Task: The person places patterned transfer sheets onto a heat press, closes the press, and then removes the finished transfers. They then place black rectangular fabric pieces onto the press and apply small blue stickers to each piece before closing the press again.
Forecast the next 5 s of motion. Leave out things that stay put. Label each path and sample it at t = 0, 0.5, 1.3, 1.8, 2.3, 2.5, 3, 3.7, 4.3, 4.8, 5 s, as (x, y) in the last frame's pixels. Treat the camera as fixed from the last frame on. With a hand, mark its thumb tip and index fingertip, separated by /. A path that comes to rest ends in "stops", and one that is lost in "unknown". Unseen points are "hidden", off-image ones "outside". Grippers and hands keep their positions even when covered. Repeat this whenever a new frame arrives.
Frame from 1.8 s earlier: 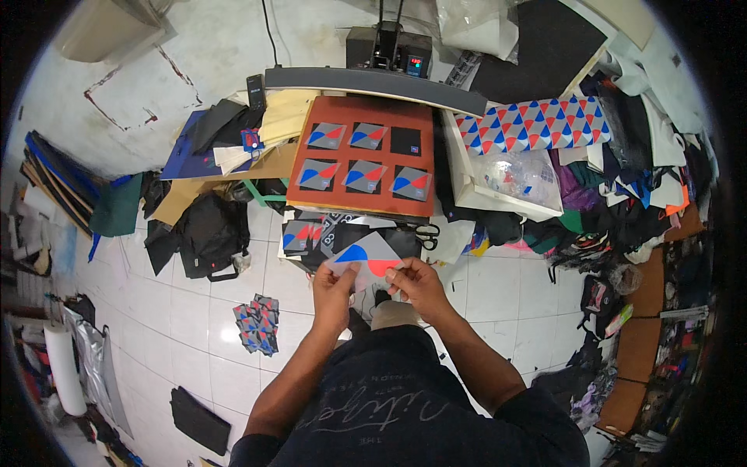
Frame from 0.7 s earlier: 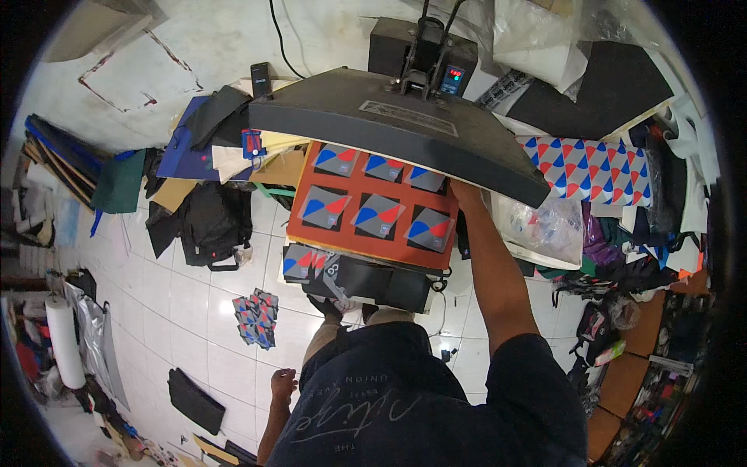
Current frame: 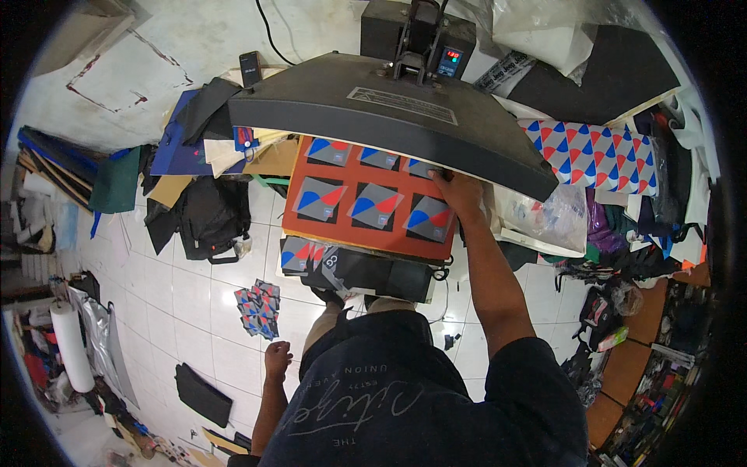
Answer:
left hand: (287, 344)/(287, 344) (288, 345)/(288, 345) (287, 347)/(287, 347) (287, 345)/(287, 346) (287, 345)/(287, 345) (288, 345)/(287, 346) (288, 345)/(287, 345) (288, 346)/(288, 346) (289, 347)/(290, 347) (298, 332)/(298, 331) (305, 337)/(305, 336)
right hand: (431, 175)/(449, 161) (433, 177)/(451, 160) (435, 175)/(452, 161) (435, 176)/(450, 160) (434, 177)/(450, 160) (436, 176)/(451, 160) (434, 177)/(450, 162) (433, 177)/(451, 160) (421, 230)/(430, 225) unknown

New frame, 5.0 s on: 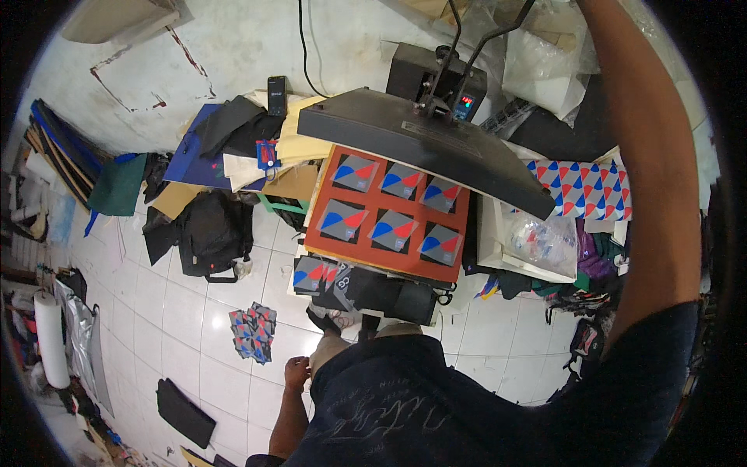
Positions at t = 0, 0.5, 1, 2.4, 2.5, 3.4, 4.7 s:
dark grey heat press lid with lever handle: (428, 140) (389, 187) (376, 182) (400, 198) stops
left hand: (306, 358)/(306, 358) (262, 331)/(262, 331) (468, 216)/(452, 193) (296, 415)/(297, 419) (307, 427)/(308, 431) (327, 430)/(322, 429) (304, 388)/(305, 391)
right hand: outside (450, 169)/(461, 147) (395, 283)/(401, 260) (376, 260)/(390, 240) (375, 258)/(390, 239) (375, 250)/(391, 228) (377, 257)/(391, 243)

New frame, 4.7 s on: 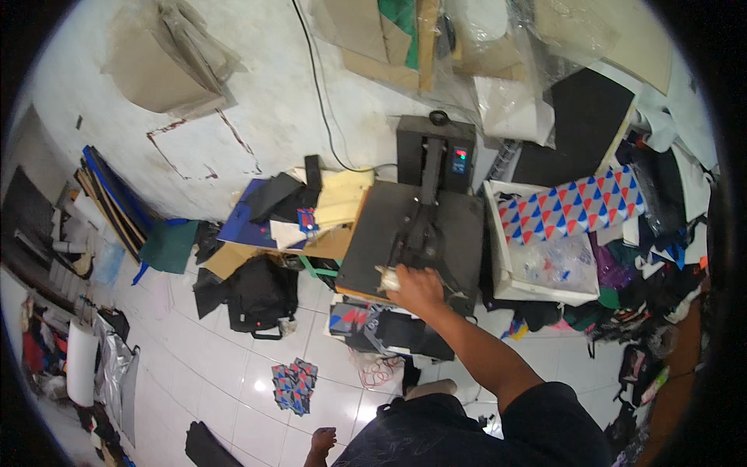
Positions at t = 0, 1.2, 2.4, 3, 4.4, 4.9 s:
left hand: (335, 427)/(336, 430) (332, 351)/(332, 354) (332, 287)/(350, 287) (345, 289)/(360, 280) (347, 293)/(360, 287) (347, 295)/(360, 286)
right hand: (394, 291)/(405, 279) (386, 297)/(396, 284) (397, 303)/(408, 287) (402, 303)/(414, 285) (417, 305)/(425, 295) (413, 291)/(427, 273)

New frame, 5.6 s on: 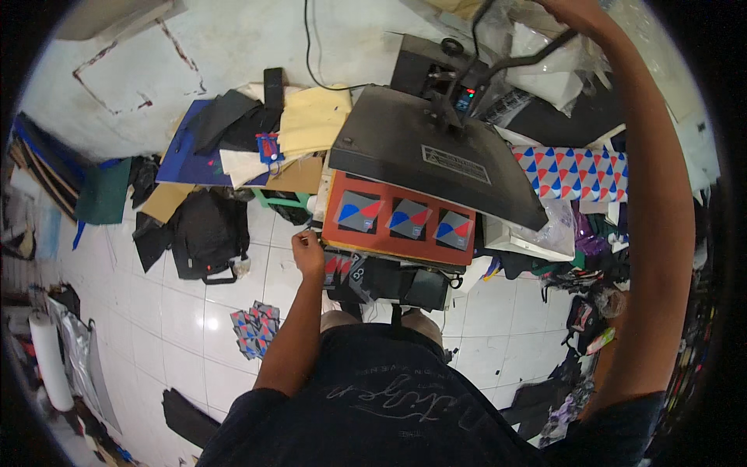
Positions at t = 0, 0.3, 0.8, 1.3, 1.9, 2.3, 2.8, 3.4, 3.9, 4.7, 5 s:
grey transfer sheet with red and blue pattern: hidden (360, 165) (355, 163) (352, 168) (347, 178) (347, 186) (346, 201) (358, 216) (360, 216) (356, 237) (359, 250)
grey transfer sheet with red and blue pattern: (357, 211) (357, 211) (357, 211) (357, 211) (357, 211) (357, 211) (357, 211) (372, 221) (374, 215) hidden hidden
grey transfer sheet with red and blue pattern: (453, 229) (453, 229) (453, 229) (453, 229) (453, 229) (446, 228) (447, 230) (452, 246) (422, 225) (413, 217) (414, 216)
dark grey heat press lid with lever handle: (432, 152) (436, 137) (443, 135) stops
left hand: (312, 231)/(309, 234) (336, 216)/(319, 203) (344, 167)/(326, 155) (344, 152)/(344, 138) (339, 144)/(336, 133) (316, 145)/(311, 135) (318, 176)/(322, 172) (351, 211)/(343, 188) (353, 205)/(347, 193) (339, 233)/(339, 226) (344, 249)/(343, 246)
right hand: outside outside (595, 213)/(606, 197) (439, 382)/(439, 382) (470, 247)/(471, 243) (448, 224)/(454, 210) (453, 227)/(464, 221) (461, 249)/(467, 244) (434, 218)/(438, 209) (413, 218)/(418, 196) (414, 210)/(417, 192)

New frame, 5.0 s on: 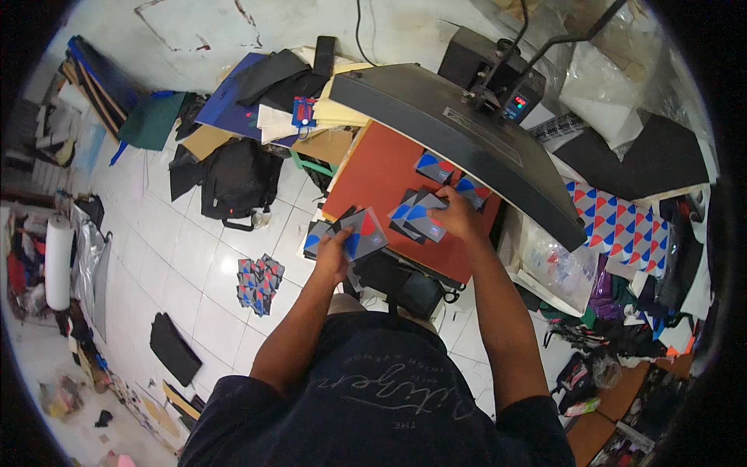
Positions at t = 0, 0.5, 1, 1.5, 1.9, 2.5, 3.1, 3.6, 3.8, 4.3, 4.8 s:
grey transfer sheet with red and blue pattern: (473, 193) (473, 193) (473, 193) (473, 193) (473, 193) (470, 187) (380, 243) (363, 264) (286, 294) hidden hidden
grey transfer sheet with red and blue pattern: (434, 168) (434, 168) (434, 168) (432, 157) (386, 201) (387, 233) hidden hidden hidden hidden hidden
grey transfer sheet with red and blue pattern: (405, 215) (374, 216) (370, 225) hidden hidden hidden hidden hidden hidden hidden hidden
grey transfer sheet with red and blue pattern: (426, 217) (404, 216) (392, 230) (388, 230) (387, 232) hidden hidden hidden hidden hidden hidden
left hand: (348, 228)/(349, 225) (335, 231)/(354, 222) (369, 239)/(367, 232) (367, 239)/(366, 236) (360, 235)/(365, 232) (363, 235)/(367, 232) (369, 238)/(372, 235) (365, 255)/(359, 246) (288, 284)/(290, 276) (256, 347)/(256, 352) (286, 348)/(287, 350)
right hand: (430, 211)/(441, 194) (410, 210)/(412, 204) (413, 217)/(419, 203) (437, 178)/(434, 171) (405, 224)/(402, 213) (466, 200)/(467, 190) (400, 267)/(401, 259) (427, 298)/(425, 292) (419, 303)/(420, 296) (370, 323)/(373, 317) (415, 351)/(421, 349)

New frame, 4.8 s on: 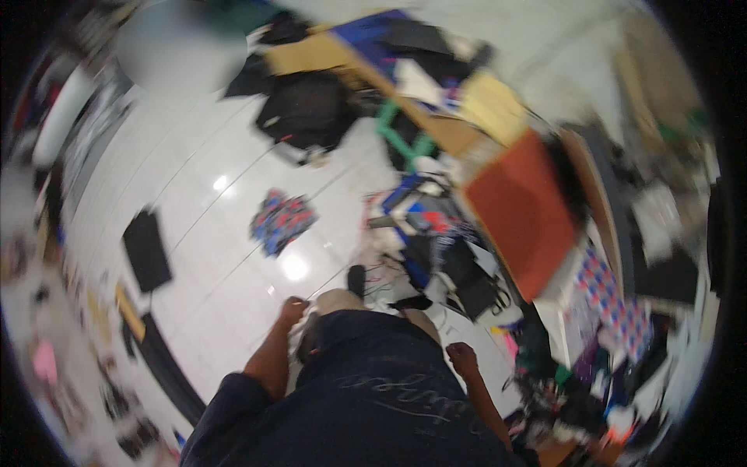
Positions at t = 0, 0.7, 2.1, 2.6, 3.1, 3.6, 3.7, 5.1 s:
stack of black fabric rectangles: hidden (457, 285) (440, 281) (444, 280) (452, 322) (467, 345) (453, 333) (365, 275)
left hand: (309, 302)/(306, 304) (359, 242)/(355, 244) (453, 300)/(446, 275) (456, 296)/(446, 283) (468, 329)/(471, 322) (476, 345)/(491, 338) (468, 329)/(478, 317) (378, 277)/(378, 268)
right hand: (447, 348)/(450, 348) (444, 360)/(438, 365) (482, 370)/(481, 372) (482, 366)/(481, 368) (499, 344)/(492, 344) (490, 343)/(475, 336) (471, 341)/(464, 329) (465, 308)/(475, 299)

